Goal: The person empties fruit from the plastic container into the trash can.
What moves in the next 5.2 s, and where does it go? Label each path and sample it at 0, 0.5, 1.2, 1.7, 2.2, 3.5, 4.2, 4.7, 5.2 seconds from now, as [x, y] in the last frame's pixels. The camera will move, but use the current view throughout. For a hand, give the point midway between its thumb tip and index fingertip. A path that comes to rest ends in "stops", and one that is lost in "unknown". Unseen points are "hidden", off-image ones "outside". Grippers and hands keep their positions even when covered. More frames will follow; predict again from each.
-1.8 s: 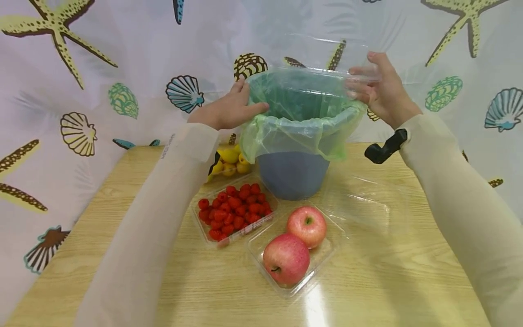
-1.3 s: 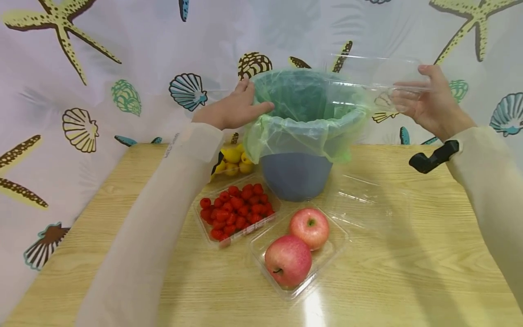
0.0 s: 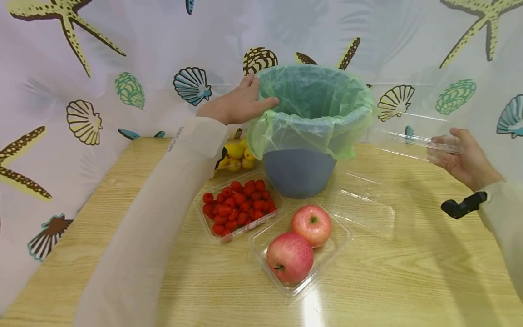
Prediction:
empty clear plastic container: [410, 137] [394, 159] [380, 170] [377, 173] [378, 175] [375, 172] stops
right hand: [416, 130] [402, 147] [387, 159] [382, 164] [377, 165] [388, 160] [392, 146] [386, 138] [372, 128]

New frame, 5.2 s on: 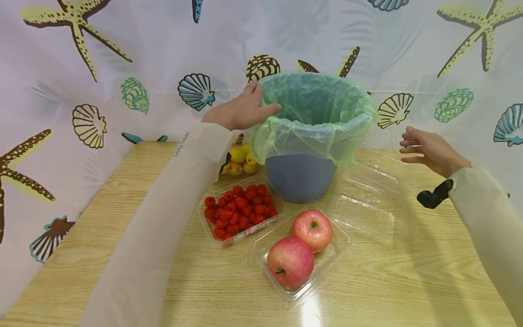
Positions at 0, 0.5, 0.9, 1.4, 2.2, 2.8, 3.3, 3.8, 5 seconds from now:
right hand: [372, 134] [360, 117] [347, 97] unknown

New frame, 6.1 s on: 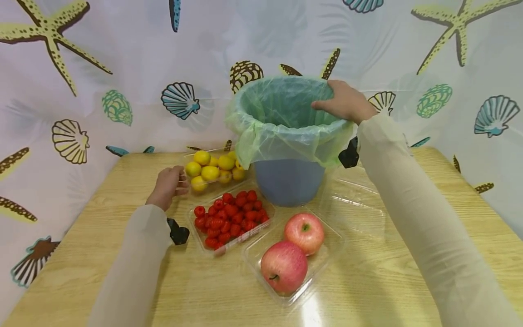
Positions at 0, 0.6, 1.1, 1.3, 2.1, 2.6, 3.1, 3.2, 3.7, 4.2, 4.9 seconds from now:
clear plastic container for yellow fruit: [214, 172] [213, 175] [215, 174] [215, 174] [213, 176] [210, 175] [195, 166] [191, 163] [179, 149] [168, 133] [175, 109]
bunch of small yellow fruit: [214, 169] [213, 174] [215, 172] [214, 173] [213, 174] [211, 174] [196, 163] [192, 161] [181, 148] [170, 133] [177, 108]
left hand: [180, 170] [181, 174] [180, 174] [181, 171] [176, 178] [173, 178] [158, 167] [154, 165] [141, 154] [129, 141] [132, 113]

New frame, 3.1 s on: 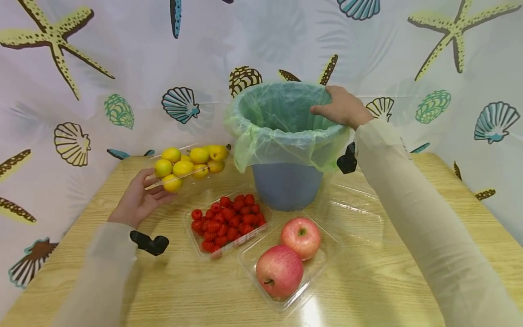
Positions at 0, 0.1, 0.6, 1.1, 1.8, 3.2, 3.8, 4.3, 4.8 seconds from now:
clear plastic container for yellow fruit: [190, 167] [185, 164] [173, 150] [163, 134] [166, 110] [233, 86] [253, 90] [264, 93] [265, 94]
bunch of small yellow fruit: [190, 164] [185, 162] [173, 149] [164, 134] [167, 109] [234, 85] [253, 89] [264, 92] [266, 94]
left hand: [158, 170] [153, 167] [141, 156] [129, 143] [133, 117] [187, 89] [205, 88] [218, 87] [223, 87]

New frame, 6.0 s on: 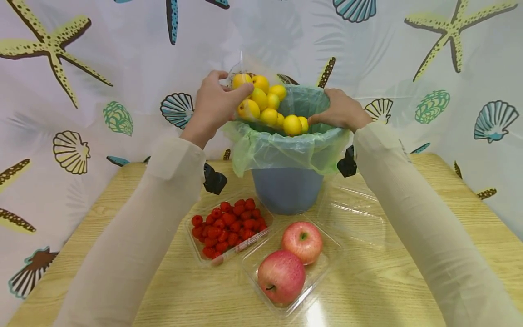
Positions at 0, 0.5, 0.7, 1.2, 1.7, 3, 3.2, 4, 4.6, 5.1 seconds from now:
clear plastic container for yellow fruit: [261, 97] [267, 99] [270, 100] [271, 101] [264, 98] [248, 101] [239, 100] [205, 102] [181, 121] [185, 140]
bunch of small yellow fruit: [266, 106] [271, 111] [274, 118] [291, 128] hidden hidden hidden hidden hidden hidden
left hand: [228, 88] [240, 91] [240, 91] [241, 90] [233, 89] [196, 98] [190, 98] [158, 111] [140, 125] [146, 149]

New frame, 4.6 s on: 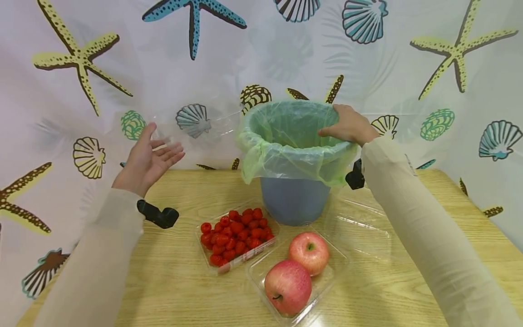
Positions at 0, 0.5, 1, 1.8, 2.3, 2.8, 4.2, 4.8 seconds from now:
clear plastic container for yellow fruit: [197, 130] [198, 148] [200, 177] [216, 194] [216, 196] stops
left hand: [158, 133] [161, 156] [169, 174] [179, 189] [181, 191] [182, 193] [180, 220] [194, 231]

